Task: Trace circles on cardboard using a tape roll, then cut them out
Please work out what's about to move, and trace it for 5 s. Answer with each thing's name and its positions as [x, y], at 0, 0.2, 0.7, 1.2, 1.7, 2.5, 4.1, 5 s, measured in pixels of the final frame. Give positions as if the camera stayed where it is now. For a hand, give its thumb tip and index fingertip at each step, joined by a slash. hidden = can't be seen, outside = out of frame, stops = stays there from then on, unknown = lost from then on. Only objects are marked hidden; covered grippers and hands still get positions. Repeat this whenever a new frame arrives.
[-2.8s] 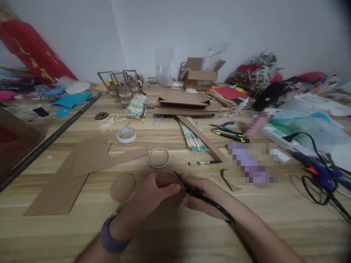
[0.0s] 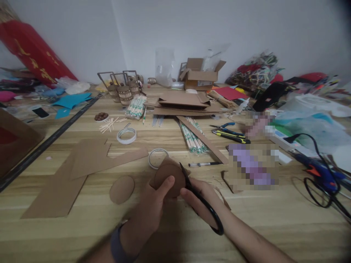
left hand: [174, 178]/[175, 179] [177, 176]/[176, 182] [179, 178]/[177, 187] stops
right hand: [176, 187]/[178, 197] [178, 187]/[180, 203] [181, 186]/[185, 207] [182, 184]/[187, 208] [183, 185]/[184, 204] [191, 190]/[193, 207] [189, 178]/[190, 198] [180, 195]/[187, 201]

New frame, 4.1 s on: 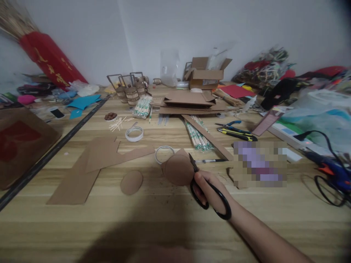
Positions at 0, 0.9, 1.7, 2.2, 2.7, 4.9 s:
black scissors: [203, 184] [203, 188] [204, 193] [203, 193] [203, 194] [206, 188]
roughly round cardboard piece with traced circle: [178, 169] [176, 176] [176, 182] [176, 183] [175, 184] [178, 175]
right hand: [194, 172]/[196, 192] [186, 186]/[193, 195] [188, 194]/[198, 198] [187, 194]/[199, 200] [187, 196]/[200, 200] [196, 185]/[192, 192]

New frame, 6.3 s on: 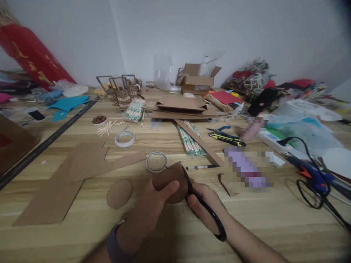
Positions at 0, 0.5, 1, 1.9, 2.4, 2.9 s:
black scissors: [199, 199] [198, 199] [197, 198] [208, 191] [202, 199] [203, 197]
roughly round cardboard piece with traced circle: [171, 184] [171, 184] [173, 189] [179, 201] [159, 175] hidden
right hand: [188, 197]/[183, 202] [187, 195]/[183, 204] [184, 200]/[185, 203] [190, 179]/[188, 179] [183, 195]/[193, 206] [181, 195]/[187, 201]

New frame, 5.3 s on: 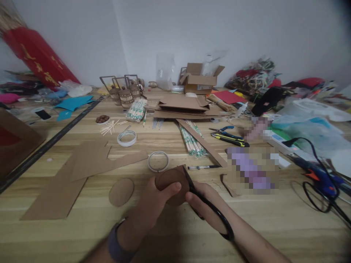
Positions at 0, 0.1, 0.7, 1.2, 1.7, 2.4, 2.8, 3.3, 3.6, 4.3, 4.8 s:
left hand: [181, 181]/[175, 174] [181, 181]/[176, 174] [179, 181]/[176, 171] [179, 181]/[178, 172] [179, 182]/[175, 172] [179, 178]/[178, 177] [179, 177]/[176, 173] [179, 177]/[176, 176] [176, 172]/[173, 172] [177, 176]/[175, 175] [176, 176]/[173, 174]
right hand: [183, 191]/[185, 203] [184, 190]/[185, 202] [184, 190]/[190, 204] [183, 195]/[178, 199] [183, 192]/[187, 204] [186, 184]/[184, 203] [185, 186]/[179, 206] [185, 189]/[180, 205] [184, 195]/[182, 200] [187, 192]/[188, 204] [184, 194]/[184, 202]

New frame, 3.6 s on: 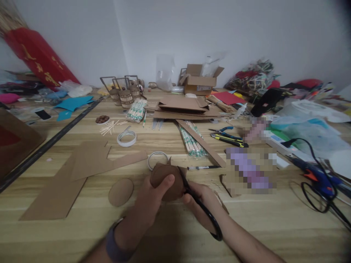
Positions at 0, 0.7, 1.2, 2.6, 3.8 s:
left hand: [175, 173]/[173, 172] [177, 176]/[175, 175] [176, 176]/[172, 174] [179, 181]/[179, 176] [182, 185]/[180, 178]
right hand: [183, 194]/[181, 201] [186, 191]/[188, 204] [184, 194]/[183, 202] [190, 198]/[192, 204] [193, 200]/[178, 195]

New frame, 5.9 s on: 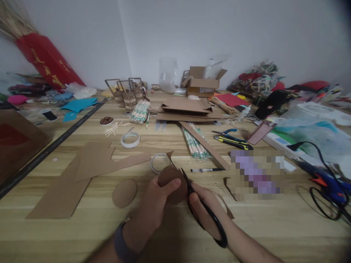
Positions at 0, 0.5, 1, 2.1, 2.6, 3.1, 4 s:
right hand: [189, 192]/[176, 195] [191, 192]/[188, 206] [194, 200]/[189, 204] [191, 199]/[183, 204] [192, 196]/[187, 206] [190, 201]/[184, 202] [187, 198]/[182, 202]

